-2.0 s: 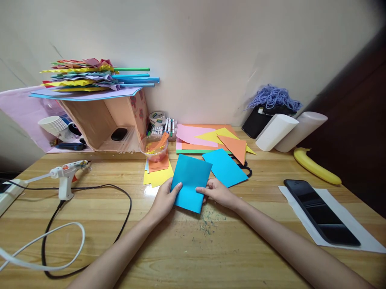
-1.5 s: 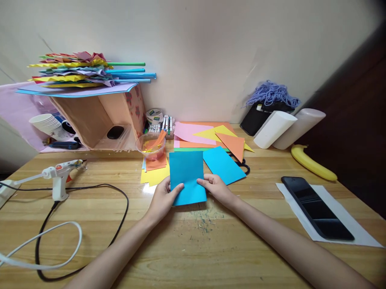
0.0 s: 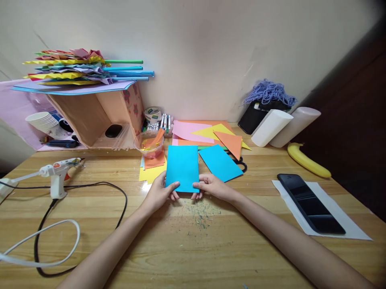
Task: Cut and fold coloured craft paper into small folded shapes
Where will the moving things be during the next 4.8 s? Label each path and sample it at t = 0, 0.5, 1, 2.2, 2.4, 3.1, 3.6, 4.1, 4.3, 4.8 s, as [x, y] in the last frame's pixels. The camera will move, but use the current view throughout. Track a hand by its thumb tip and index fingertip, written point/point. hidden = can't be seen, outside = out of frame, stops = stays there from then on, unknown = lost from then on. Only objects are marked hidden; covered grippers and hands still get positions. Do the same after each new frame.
blue craft paper sheet: [183, 169] [186, 174] [189, 170] [179, 165] [177, 164] [185, 168] [188, 165] [183, 165] [180, 165] [174, 170]
left hand: [182, 182]/[176, 178] [179, 184]/[177, 179] [192, 191]/[188, 199] [181, 186]/[173, 197] [178, 185]/[169, 196] [176, 184]/[175, 189] [163, 174]/[160, 175] [168, 172]/[167, 175] [163, 167]/[161, 171] [170, 170]/[172, 176]
right hand: [192, 187]/[192, 190] [191, 185]/[195, 193] [188, 183]/[191, 201] [200, 169]/[201, 173] [206, 162]/[205, 166] [192, 179]/[195, 184] [193, 177]/[199, 188] [201, 170]/[201, 179] [205, 166]/[198, 167] [190, 194]/[177, 181]

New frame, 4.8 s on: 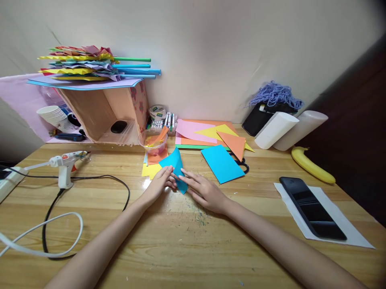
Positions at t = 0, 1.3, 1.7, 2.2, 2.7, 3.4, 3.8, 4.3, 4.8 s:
blue craft paper sheet: [176, 167] [185, 181] [188, 182] [196, 179] [186, 194] [185, 197] [189, 194] [187, 186] [188, 187]
left hand: [172, 166]/[173, 173] [155, 173]/[148, 171] [180, 183]/[184, 169] [171, 172]/[178, 165] [175, 178]/[179, 172] [176, 180]/[180, 174] [174, 178]/[178, 171] [181, 187]/[183, 169] [181, 187]/[183, 169]
right hand: [191, 191]/[179, 177] [204, 165]/[202, 157] [205, 167]/[201, 162] [207, 163]/[209, 167] [202, 169]/[202, 165] [208, 176]/[204, 168] [204, 172]/[204, 168] [205, 169]/[203, 168] [208, 179]/[205, 176]

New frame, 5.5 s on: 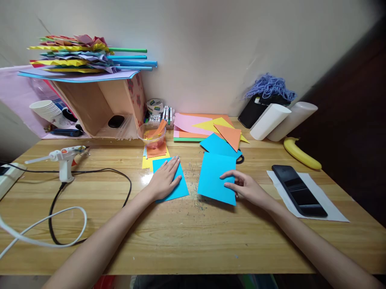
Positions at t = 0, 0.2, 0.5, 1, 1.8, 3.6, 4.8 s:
blue craft paper sheet: [177, 187] [173, 183] [176, 183] [146, 177] stops
blue craft paper sheet: [220, 146] [220, 146] [220, 146] [218, 144] [187, 165] [190, 178] [191, 180]
left hand: [182, 177]/[181, 160] [172, 164]/[173, 153] [172, 164]/[175, 157] [182, 175]/[186, 166] [184, 168]/[188, 164] [173, 177]/[186, 163] [184, 172]/[186, 160]
right hand: [224, 183]/[221, 180] [208, 179]/[205, 175] [182, 172]/[179, 172] [223, 156]/[224, 156] [194, 167]/[193, 169] unknown

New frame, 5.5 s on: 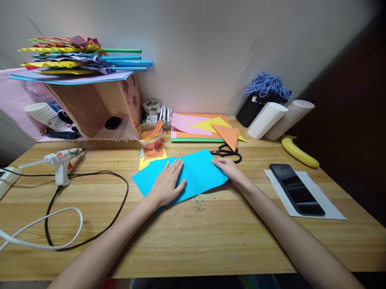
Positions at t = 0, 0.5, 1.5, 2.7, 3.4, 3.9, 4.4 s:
blue craft paper sheet: [144, 179] [144, 179] [144, 179] [160, 206] [175, 160] [182, 165] [188, 169]
blue craft paper sheet: [191, 175] [190, 173] [189, 179] [173, 185] [197, 159] stops
left hand: [186, 181]/[185, 163] [187, 180]/[187, 163] [185, 177]/[185, 162] [163, 162]/[157, 165] [168, 159]/[165, 153] [172, 167]/[176, 163] [186, 177]/[179, 162]
right hand: [210, 160]/[219, 167] [207, 162]/[212, 170] [213, 174]/[225, 183] [186, 180]/[195, 186] [203, 161]/[201, 159] [201, 168]/[200, 167] [218, 160]/[209, 172]

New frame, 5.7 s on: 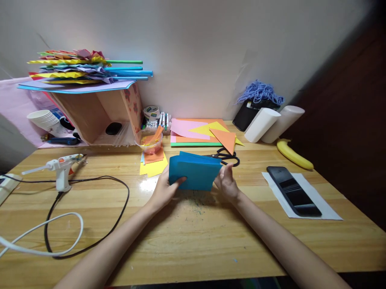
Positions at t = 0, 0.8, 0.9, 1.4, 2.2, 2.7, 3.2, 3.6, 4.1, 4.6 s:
blue craft paper sheet: [194, 172] [191, 174] [191, 174] [183, 172] [193, 174] [190, 168] [188, 166] [185, 169] stops
left hand: [184, 177]/[183, 171] [190, 182]/[189, 174] [189, 181]/[188, 174] [183, 174]/[183, 172] [180, 176]/[183, 174] [177, 172]/[178, 172] [180, 172]/[176, 173] [176, 171]/[172, 174] [172, 166]/[169, 172] [165, 161]/[168, 168]
right hand: [228, 162]/[201, 162] [189, 184]/[189, 177] [189, 184]/[189, 177] [190, 186]/[189, 175] [199, 175]/[198, 171] [204, 165]/[204, 163] [202, 167]/[203, 169] [203, 166]/[209, 171] stops

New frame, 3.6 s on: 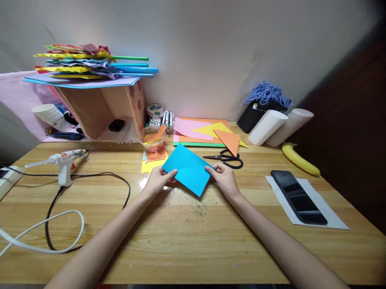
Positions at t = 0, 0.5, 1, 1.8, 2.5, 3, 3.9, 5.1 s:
blue craft paper sheet: [188, 169] [186, 171] [188, 169] [189, 169] [189, 168] [185, 170] [182, 171] [189, 179]
left hand: [179, 171]/[174, 174] [174, 166]/[171, 172] [168, 160]/[170, 167] [168, 163]/[171, 162] [169, 162]/[172, 162] [175, 171]/[172, 168] [166, 166]/[159, 152] [177, 179]/[174, 168]
right hand: [206, 166]/[212, 172] [205, 167]/[207, 173] [207, 165]/[209, 171] [208, 164]/[211, 170] [208, 165]/[210, 170] [203, 169]/[206, 173] [200, 173]/[202, 176] [204, 177]/[193, 170]

